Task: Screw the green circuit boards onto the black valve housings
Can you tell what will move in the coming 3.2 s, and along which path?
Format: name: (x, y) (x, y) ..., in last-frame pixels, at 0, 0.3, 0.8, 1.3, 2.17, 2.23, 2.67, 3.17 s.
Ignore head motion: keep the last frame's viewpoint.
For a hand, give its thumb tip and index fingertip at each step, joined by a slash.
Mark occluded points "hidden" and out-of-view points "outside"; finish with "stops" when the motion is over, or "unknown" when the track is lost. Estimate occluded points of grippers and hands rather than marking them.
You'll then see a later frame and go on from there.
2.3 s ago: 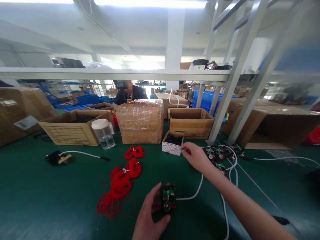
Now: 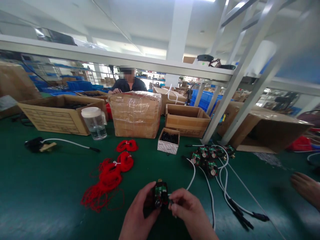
small black plastic part: (170, 201) (169, 202) (167, 200) (165, 196) (162, 196) hidden hidden hidden
right hand: (170, 207)/(170, 200) (170, 208)/(169, 202) (171, 208)/(166, 202) (168, 202)/(163, 196) (170, 200)/(163, 199) (169, 199)/(163, 200) (177, 196)/(173, 191) (209, 194)/(206, 193)

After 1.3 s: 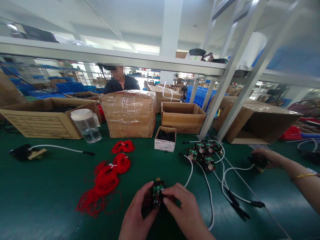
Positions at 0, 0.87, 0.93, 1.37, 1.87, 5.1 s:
black valve housing with green circuit board and white cable: (158, 193) (157, 195) (156, 195) hidden hidden (203, 159)
right hand: (166, 200)/(161, 195) (168, 198)/(161, 198) (168, 198)/(161, 199) (176, 194)/(171, 189) (207, 189)/(204, 188) unknown

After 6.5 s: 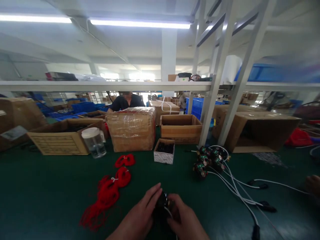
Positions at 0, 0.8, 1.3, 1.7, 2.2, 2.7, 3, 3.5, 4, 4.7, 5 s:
thin red wire: hidden hidden hidden hidden hidden (135, 231) (153, 224) (162, 204) (163, 200) (164, 202) hidden
left hand: (144, 217)/(162, 190) (159, 223)/(167, 194) (153, 224)/(159, 192) outside/(105, 230) (100, 229)/(107, 232) (129, 227)/(129, 239) (148, 221)/(147, 231) (153, 201)/(155, 209) (155, 196)/(158, 203) (155, 200)/(159, 206) (155, 195)/(158, 200)
right hand: (173, 225)/(164, 203) (179, 221)/(170, 209) (177, 218)/(172, 205) unknown

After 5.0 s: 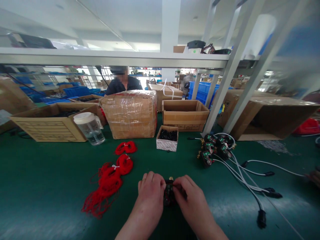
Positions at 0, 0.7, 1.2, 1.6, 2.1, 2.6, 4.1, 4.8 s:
right hand: (177, 188)/(172, 190) (177, 187)/(173, 185) (177, 186)/(174, 185) (176, 184)/(172, 184) (175, 183)/(172, 185) (176, 184)/(172, 185) (180, 179)/(176, 184) (177, 188)/(174, 184)

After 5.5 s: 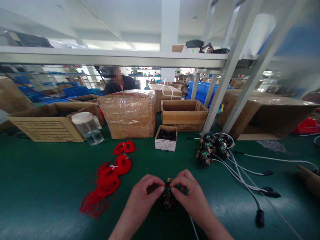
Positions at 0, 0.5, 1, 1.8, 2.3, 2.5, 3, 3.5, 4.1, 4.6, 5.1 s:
left hand: (163, 187)/(164, 188) (163, 187)/(165, 188) (161, 187)/(165, 187) (163, 185)/(165, 186) (159, 208)/(160, 204) (159, 203)/(163, 200) (162, 187)/(165, 184) (163, 186)/(166, 185) (163, 186)/(165, 186) stops

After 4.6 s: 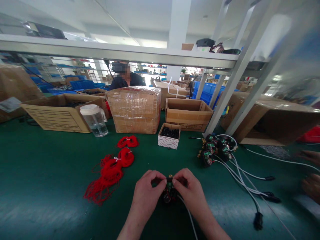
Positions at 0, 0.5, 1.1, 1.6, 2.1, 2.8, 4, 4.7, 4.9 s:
left hand: (164, 180)/(166, 182) (164, 180)/(166, 183) (164, 180)/(166, 183) (163, 180)/(165, 182) (164, 180)/(164, 182) (162, 181)/(166, 180) (165, 183)/(164, 187) (163, 191)/(159, 190) (165, 191)/(160, 191)
right hand: (175, 180)/(174, 183) (176, 183)/(174, 181) (178, 201)/(173, 180) (170, 178)/(167, 178) (168, 180)/(168, 183) stops

